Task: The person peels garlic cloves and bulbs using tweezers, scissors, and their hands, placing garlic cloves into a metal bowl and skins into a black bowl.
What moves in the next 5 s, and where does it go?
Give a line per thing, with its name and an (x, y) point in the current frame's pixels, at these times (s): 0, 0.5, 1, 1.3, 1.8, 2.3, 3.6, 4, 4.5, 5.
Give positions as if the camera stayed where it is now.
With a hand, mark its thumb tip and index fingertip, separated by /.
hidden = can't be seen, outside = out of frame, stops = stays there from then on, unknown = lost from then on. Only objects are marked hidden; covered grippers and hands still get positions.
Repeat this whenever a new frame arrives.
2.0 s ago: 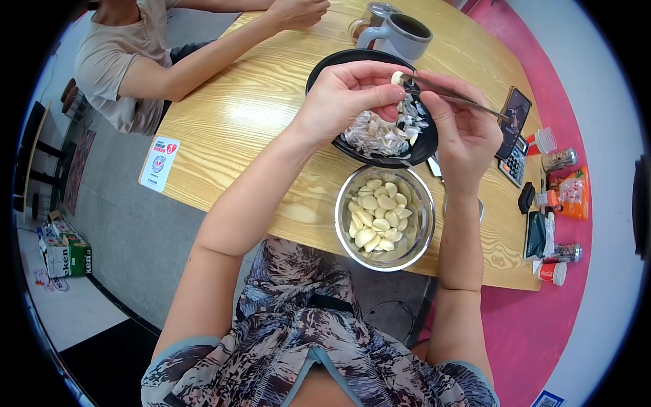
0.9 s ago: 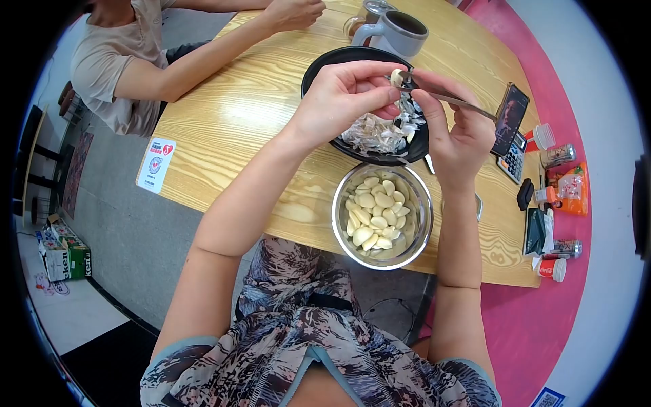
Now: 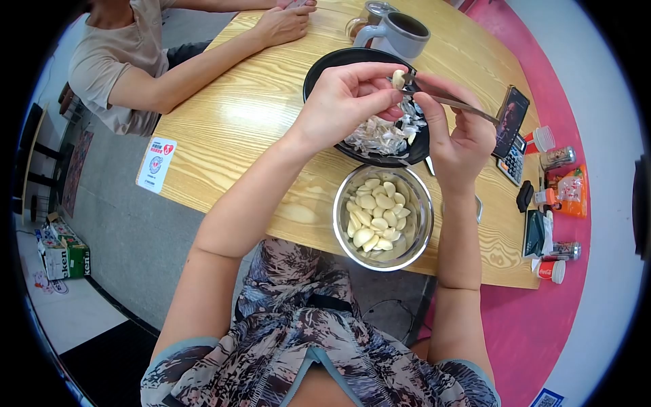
metal tweezers: (454, 102) (456, 98) (456, 95) (456, 96) (459, 96) (462, 93) (477, 94) (489, 94) (462, 87) (465, 91)
left hand: (397, 95)/(405, 73) (395, 93)/(404, 71) (398, 90)/(405, 71) (386, 73)/(399, 67) (388, 75)/(401, 69) (393, 79)/(401, 74) (393, 78)/(404, 70) (395, 85)/(405, 79) (386, 76)/(397, 69) (390, 80)/(402, 76)
right hand: (419, 96)/(427, 82) (422, 92)/(432, 80) (426, 89)/(435, 78) (422, 89)/(433, 78) (427, 90)/(437, 78) (440, 87)/(444, 77) (456, 83)/(460, 76) (467, 81)/(471, 75) (440, 88)/(442, 74) (447, 89)/(446, 76)

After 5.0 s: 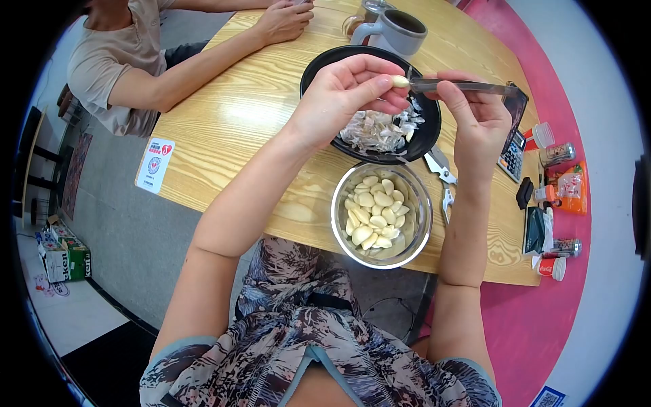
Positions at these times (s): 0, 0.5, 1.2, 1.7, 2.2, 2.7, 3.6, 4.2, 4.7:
metal tweezers: (462, 86) (464, 89) (484, 89) (457, 82) (458, 83) (455, 84) (404, 107) (463, 84) (435, 62)
pale garlic clove: (400, 81) (400, 91) (405, 101) (389, 69) (393, 77) (401, 90) hidden hidden hidden
left hand: (387, 77)/(399, 72) (396, 89)/(403, 84) (408, 109)/(414, 86) (377, 66)/(394, 70) (381, 74)/(399, 80) (389, 87)/(400, 81) (364, 117)/(368, 108) (365, 89)/(369, 85) (357, 91)/(369, 86)
right hand: (444, 85)/(443, 72) (449, 88)/(445, 79) (467, 85)/(465, 76) (435, 84)/(435, 78) (436, 84)/(438, 76) (433, 86)/(434, 79) (398, 123)/(397, 115) (444, 89)/(443, 81) (428, 66)/(422, 64)

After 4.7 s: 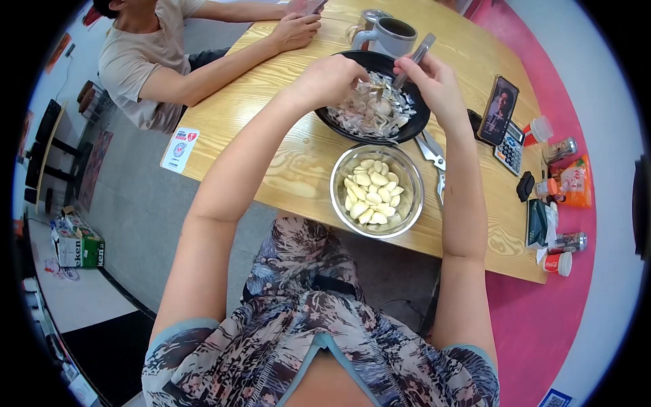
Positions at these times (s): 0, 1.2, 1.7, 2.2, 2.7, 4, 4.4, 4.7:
metal tweezers: (415, 59) (400, 70) (396, 71) (391, 71) (393, 72) (406, 70) (406, 73) (411, 77)
garlic bulb: (382, 106) (378, 98) (377, 102) (376, 98) (379, 98) (379, 82) (375, 86) (379, 82)
left hand: (355, 88)/(366, 84) (364, 84)/(365, 79) (374, 91)/(374, 85) (372, 83)/(371, 77) (375, 83)/(373, 79) (373, 62)/(375, 65) (377, 64)/(376, 67) (374, 58)/(379, 63)
right hand: (408, 62)/(406, 62) (391, 81)/(391, 81) (379, 86)/(384, 83) (381, 85)/(385, 86) (385, 84)/(388, 83) (391, 68)/(395, 69) (387, 75)/(390, 77) (393, 79)/(395, 79)

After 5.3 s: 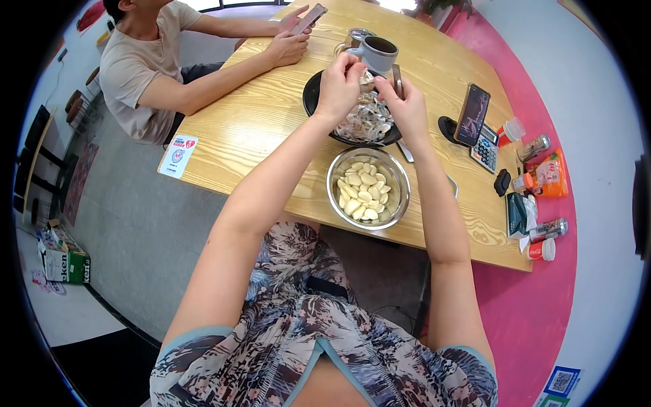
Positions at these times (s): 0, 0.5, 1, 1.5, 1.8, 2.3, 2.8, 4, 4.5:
metal tweezers: (398, 81) (391, 79) (394, 98) (383, 82) (389, 93) (402, 89) (404, 91) (401, 83) (397, 81)
garlic bulb: (366, 81) (366, 78) (337, 67) (370, 80) (369, 92) (384, 93) (379, 92) (378, 75) (379, 72)
left hand: (361, 65)/(360, 67) (358, 59)/(359, 61) (324, 50)/(330, 52) (367, 64)/(367, 68) (345, 52)/(350, 57) (357, 92)/(355, 89) (376, 87)/(378, 80) (386, 66)/(392, 62) (372, 56)/(386, 59)
right hand: (377, 81)/(381, 91) (374, 74)/(370, 83) (378, 99)/(382, 110) (365, 84)/(369, 94) (366, 96)/(368, 94) (382, 97)/(381, 91) (389, 85)/(383, 97) (388, 62)/(375, 79) (383, 60)/(374, 74)

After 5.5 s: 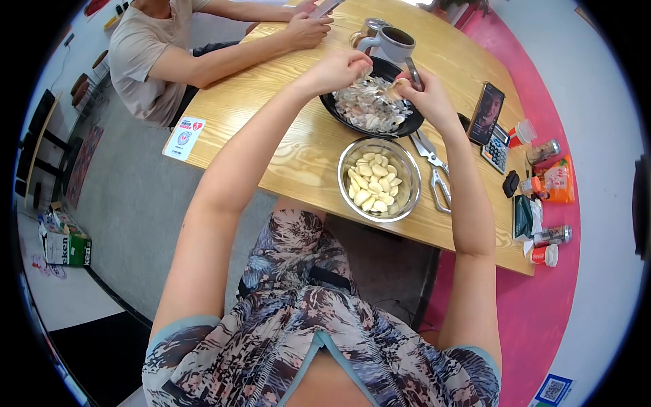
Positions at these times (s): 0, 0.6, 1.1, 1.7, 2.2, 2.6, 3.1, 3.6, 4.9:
metal tweezers: (414, 74) (416, 81) (421, 164) (406, 149) stops
garlic bulb: (396, 90) (395, 88) (383, 82) (388, 78) (385, 78) (390, 79) (390, 80) (388, 79) (384, 73)
silver kitchen scissors: (433, 160) (433, 160) (433, 160) (438, 158) (475, 157) (425, 103) (424, 103) (424, 101) (419, 93)
left hand: (367, 64)/(373, 62) (391, 93)/(383, 88) (388, 77)/(393, 74) (391, 74)/(395, 70) (385, 75)/(392, 69) (386, 80)/(393, 74) (387, 80)/(393, 73) (387, 77)/(394, 76) (380, 71)/(385, 65)
right hand: (399, 87)/(400, 83) (396, 93)/(403, 92) (422, 163)/(422, 162) (448, 195)/(456, 178) (470, 183)/(483, 180) (415, 148)/(453, 121) (411, 144)/(446, 123) (410, 129)/(445, 126) (408, 126)/(439, 108)

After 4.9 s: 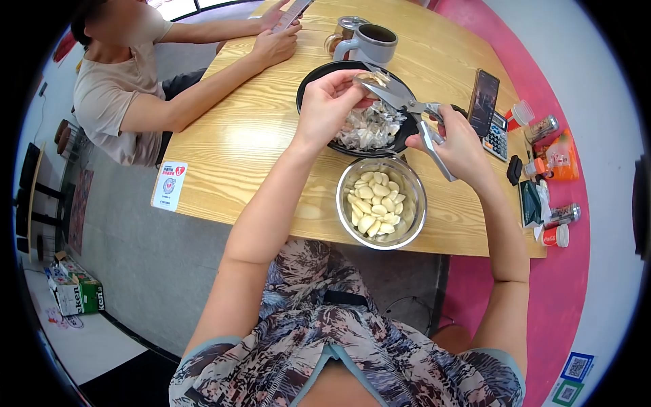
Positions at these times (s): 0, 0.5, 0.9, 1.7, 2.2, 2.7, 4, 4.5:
garlic bulb: (370, 85) (369, 88) (371, 91) (375, 96) (375, 98) (365, 92) (366, 122) (349, 90)
silver kitchen scissors: (415, 107) (412, 110) (413, 110) (413, 109) (412, 109) (419, 101) (459, 137) (449, 113)
left hand: (366, 84)/(370, 75) (364, 83)/(373, 81) (367, 86)/(376, 84) (370, 88)/(380, 88) (372, 90)/(381, 90) (366, 88)/(373, 85) (374, 117)/(367, 124) (354, 85)/(352, 91)
right hand: (406, 143)/(436, 114) (402, 137)/(438, 130) (405, 138)/(437, 123) (408, 133)/(436, 126) (404, 132)/(432, 127) (420, 131)/(443, 128) (463, 163)/(489, 151) (449, 142)/(477, 135)

